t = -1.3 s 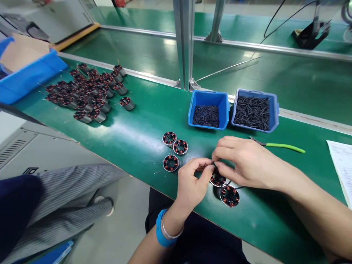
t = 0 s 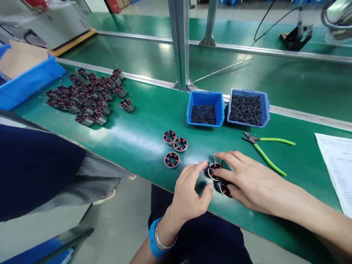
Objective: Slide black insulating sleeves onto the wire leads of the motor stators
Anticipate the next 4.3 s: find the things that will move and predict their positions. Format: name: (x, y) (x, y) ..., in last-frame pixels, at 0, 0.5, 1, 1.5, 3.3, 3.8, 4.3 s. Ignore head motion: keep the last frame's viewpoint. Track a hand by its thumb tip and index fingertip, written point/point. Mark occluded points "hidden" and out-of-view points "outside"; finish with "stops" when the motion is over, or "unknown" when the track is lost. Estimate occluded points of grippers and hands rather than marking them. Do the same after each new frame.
motor stator with copper windings: (215, 172) (238, 85) (202, 62) (222, 61) stops
motor stator with copper windings: (224, 188) (243, 94) (193, 65) (242, 51) stops
motor stator with copper windings: (180, 145) (180, 145) (180, 145) (202, 155) hidden hidden (214, 175)
motor stator with copper windings: (172, 160) (172, 160) (172, 160) (180, 167) hidden hidden (174, 157)
left hand: (209, 184)/(209, 162) (177, 184)/(179, 180) (176, 173)/(164, 159) (187, 166)/(193, 154) unknown
right hand: (228, 181)/(217, 176) (242, 91)/(236, 84) (192, 51)/(215, 57) (206, 156)/(195, 139) (227, 125)/(225, 124) (227, 109)/(228, 103) (237, 103)/(237, 100)

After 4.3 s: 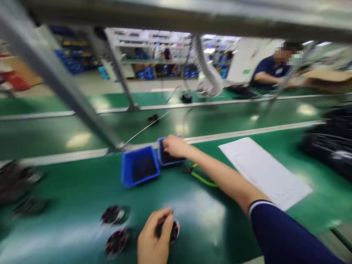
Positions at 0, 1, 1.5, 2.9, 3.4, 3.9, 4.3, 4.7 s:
left hand: (173, 217)/(173, 213) (169, 219)/(169, 216) (163, 222)/(165, 222) (163, 225)/(164, 221) (162, 225)/(163, 221) (165, 226)/(159, 219) (175, 241)/(151, 227) (131, 248)/(115, 237)
right hand: (164, 151)/(165, 147) (161, 212)/(161, 211) (157, 215)/(154, 211) (164, 166)/(166, 167) (160, 215)/(155, 224) (159, 222)/(158, 232) (165, 223)/(164, 231) (150, 226)/(150, 225)

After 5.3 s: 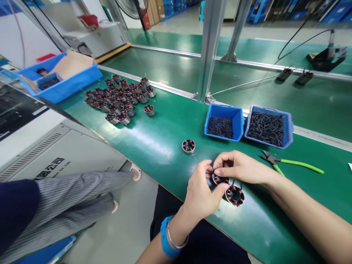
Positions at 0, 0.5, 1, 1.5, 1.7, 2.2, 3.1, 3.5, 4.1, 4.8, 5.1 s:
left hand: (223, 185)/(210, 162) (221, 179)/(212, 155) (225, 181)/(217, 160) (227, 169)/(231, 166) (227, 172)/(233, 169) (228, 168)/(231, 167) (222, 168)/(223, 167) (222, 169)/(218, 166) (216, 172)/(215, 172) (224, 195)/(219, 185) (238, 200)/(229, 195)
right hand: (214, 173)/(216, 173) (216, 170)/(216, 167) (236, 148)/(237, 153) (256, 129)/(253, 130) (263, 124)/(260, 126) (238, 158)/(230, 153) (222, 157)/(218, 150) (220, 163)/(214, 156) (215, 164)/(211, 158) (235, 172)/(232, 170) (233, 189)/(231, 196)

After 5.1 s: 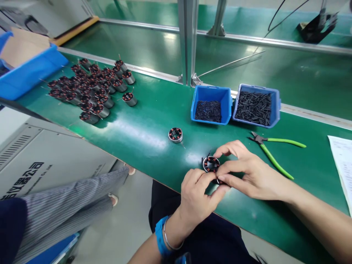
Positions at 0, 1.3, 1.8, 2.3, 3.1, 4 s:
motor stator with copper windings: (223, 180) (250, 60) (207, 53) (243, 53) stops
motor stator with copper windings: (211, 165) (244, 42) (210, 43) (236, 54) stops
motor stator with copper windings: (130, 99) (130, 99) (133, 102) (160, 161) (197, 173) (198, 173)
left hand: (226, 183)/(218, 179) (141, 126)/(135, 117) (142, 111)/(137, 94) (168, 161)/(165, 146) (202, 168)/(208, 163) (202, 168)/(209, 161)
right hand: (220, 174)/(219, 181) outside/(256, 49) (195, 20)/(212, 36) (219, 110)/(216, 109) (215, 117)/(216, 118) (214, 159)/(215, 160)

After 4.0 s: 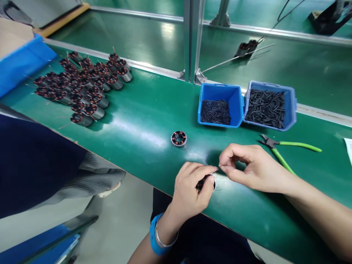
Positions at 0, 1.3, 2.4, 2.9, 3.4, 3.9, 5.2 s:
motor stator with copper windings: (206, 183) (205, 182) (204, 183) (204, 182) (203, 182) (203, 181) (217, 188)
left hand: (211, 177)/(218, 170) (210, 177)/(216, 173) (211, 187)/(206, 173) (208, 188)/(205, 173) (205, 192)/(198, 166) (203, 191)/(201, 159) (205, 186)/(217, 179)
right hand: (225, 168)/(226, 169) (230, 126)/(227, 125) (219, 174)/(216, 174) (221, 174)/(217, 175) (211, 179)/(206, 175) (219, 192)/(207, 177) (208, 177)/(209, 179)

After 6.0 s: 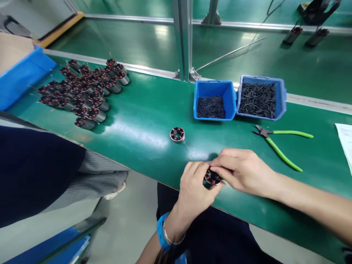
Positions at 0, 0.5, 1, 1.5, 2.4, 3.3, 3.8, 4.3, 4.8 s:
motor stator with copper windings: (212, 177) (216, 177) (217, 178) (217, 180) (221, 178) stops
left hand: (219, 179)/(213, 168) (222, 186)/(214, 162) (220, 184)/(215, 173) (220, 186)/(215, 169) (223, 169)/(229, 170) (226, 167)/(230, 165) (225, 167)/(226, 169) (221, 167)/(224, 167) (219, 166)/(223, 168)
right hand: (213, 168)/(209, 170) (232, 179)/(234, 183) (225, 184)/(227, 186) (227, 187)/(236, 182) (250, 99)/(248, 101) (237, 157)/(240, 164) (228, 160)/(233, 165) (230, 157)/(232, 160) (223, 163)/(224, 167)

